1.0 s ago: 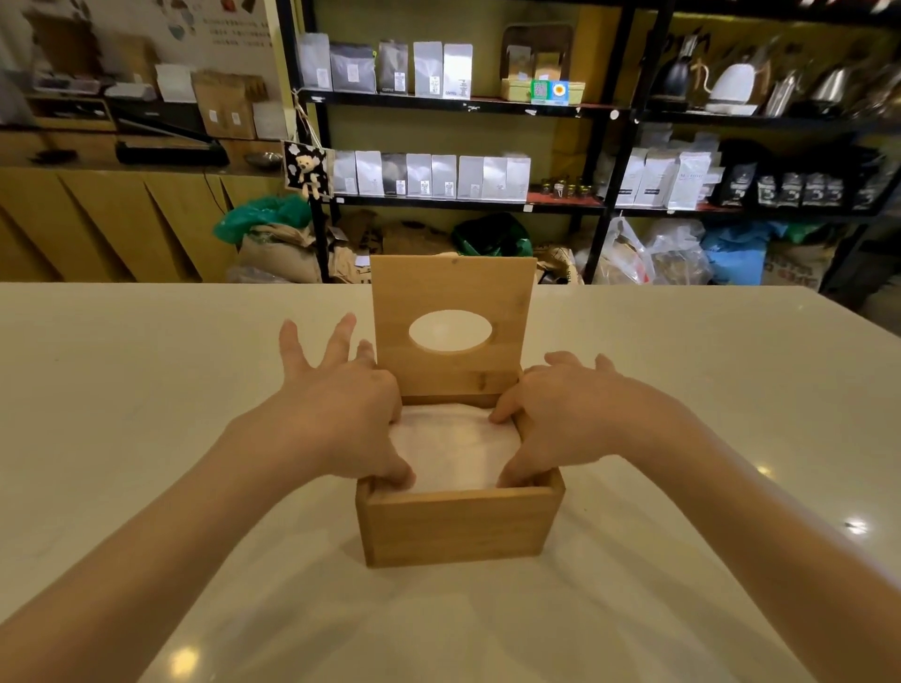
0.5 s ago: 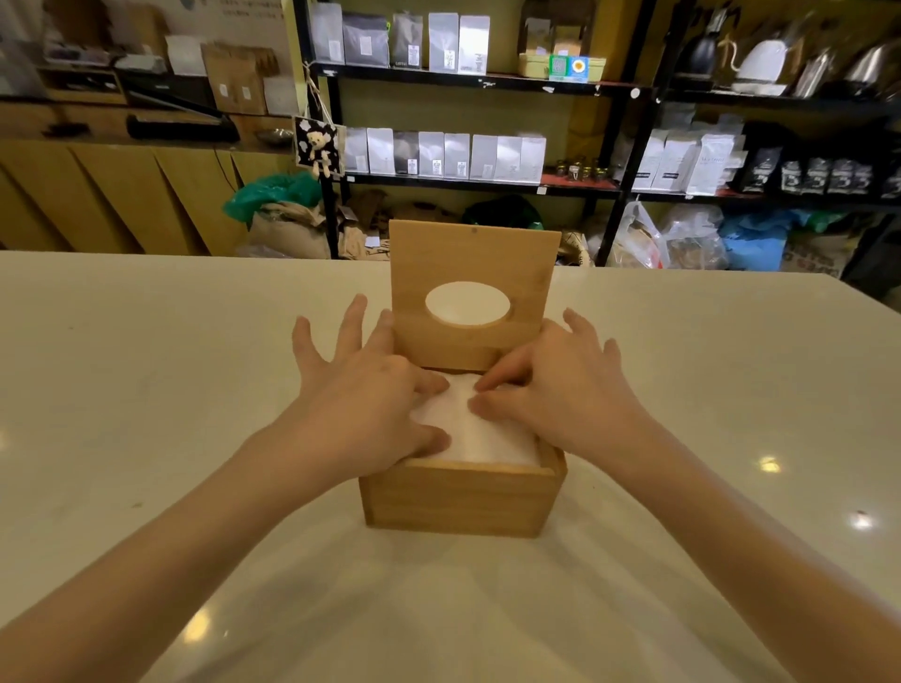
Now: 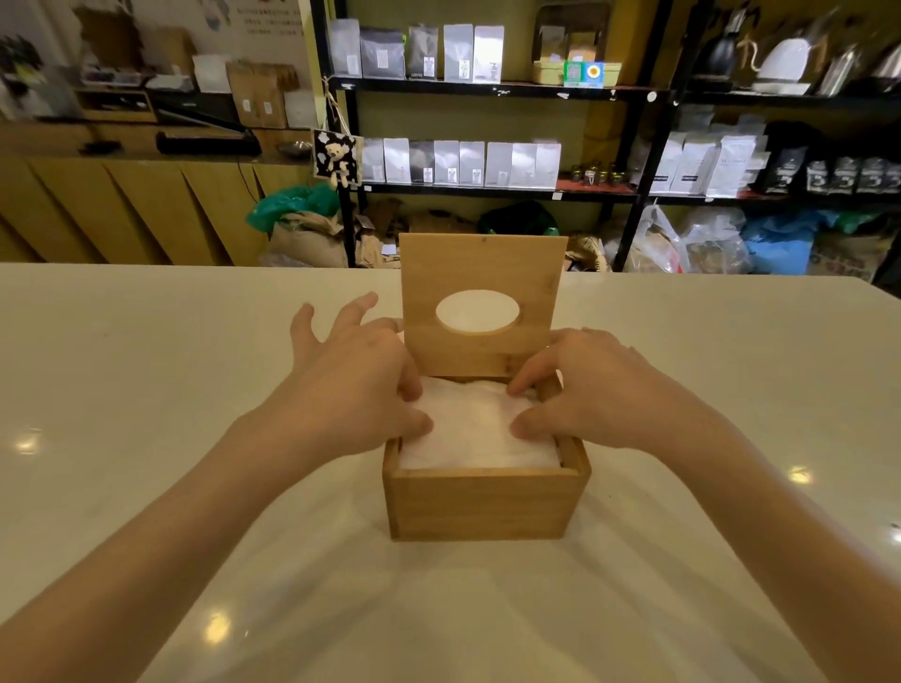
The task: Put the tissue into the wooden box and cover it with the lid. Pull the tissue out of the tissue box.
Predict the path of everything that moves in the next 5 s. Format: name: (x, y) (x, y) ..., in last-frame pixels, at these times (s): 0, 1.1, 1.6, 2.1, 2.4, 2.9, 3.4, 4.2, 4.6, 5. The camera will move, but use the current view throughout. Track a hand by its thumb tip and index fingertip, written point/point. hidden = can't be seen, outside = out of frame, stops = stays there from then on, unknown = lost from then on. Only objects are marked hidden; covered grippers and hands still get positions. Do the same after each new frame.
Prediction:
wooden lid with oval hole: (480, 307) (480, 308) (482, 323) (486, 393) (484, 403) (481, 407) stops
white tissue: (474, 425) (487, 420) (487, 420) (487, 420) (487, 420) (487, 420) (487, 420) hidden hidden (477, 401)
left hand: (435, 412)/(423, 397) (456, 308)/(432, 198) (473, 335)/(454, 243) (467, 508)/(446, 388) (462, 528)/(450, 419) (450, 527)/(450, 438) (451, 438)/(459, 381) (478, 454)/(475, 343) (477, 459)/(474, 342) (476, 462)/(479, 345)
right hand: (502, 422)/(497, 394) (516, 305)/(544, 179) (528, 314)/(517, 238) (541, 490)/(539, 378) (548, 495)/(539, 400) (530, 511)/(524, 421) (547, 415)/(513, 382) (442, 414)/(443, 422) (443, 413)/(448, 427) (469, 378)/(464, 382)

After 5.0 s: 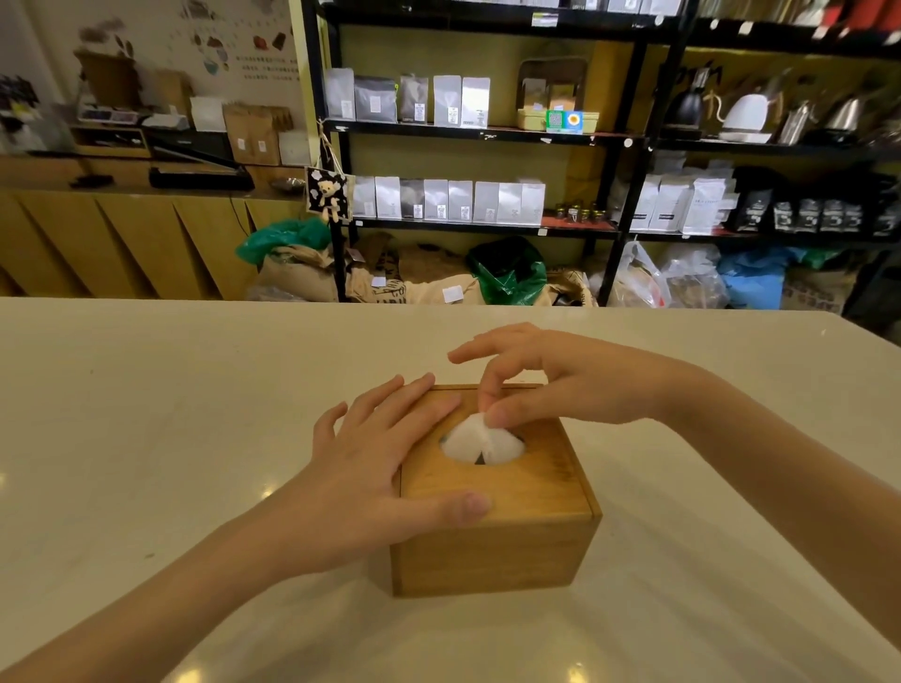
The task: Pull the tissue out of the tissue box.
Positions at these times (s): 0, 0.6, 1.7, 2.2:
white tissue: (481, 441) (469, 417) (485, 388) (488, 393)
left hand: (487, 506)/(483, 384) (471, 377)/(480, 374) (457, 334)/(476, 339) (448, 328)/(473, 347)
right hand: (473, 417)/(469, 421) (462, 412)/(506, 402) (521, 398)/(501, 327) (526, 353)/(511, 379)

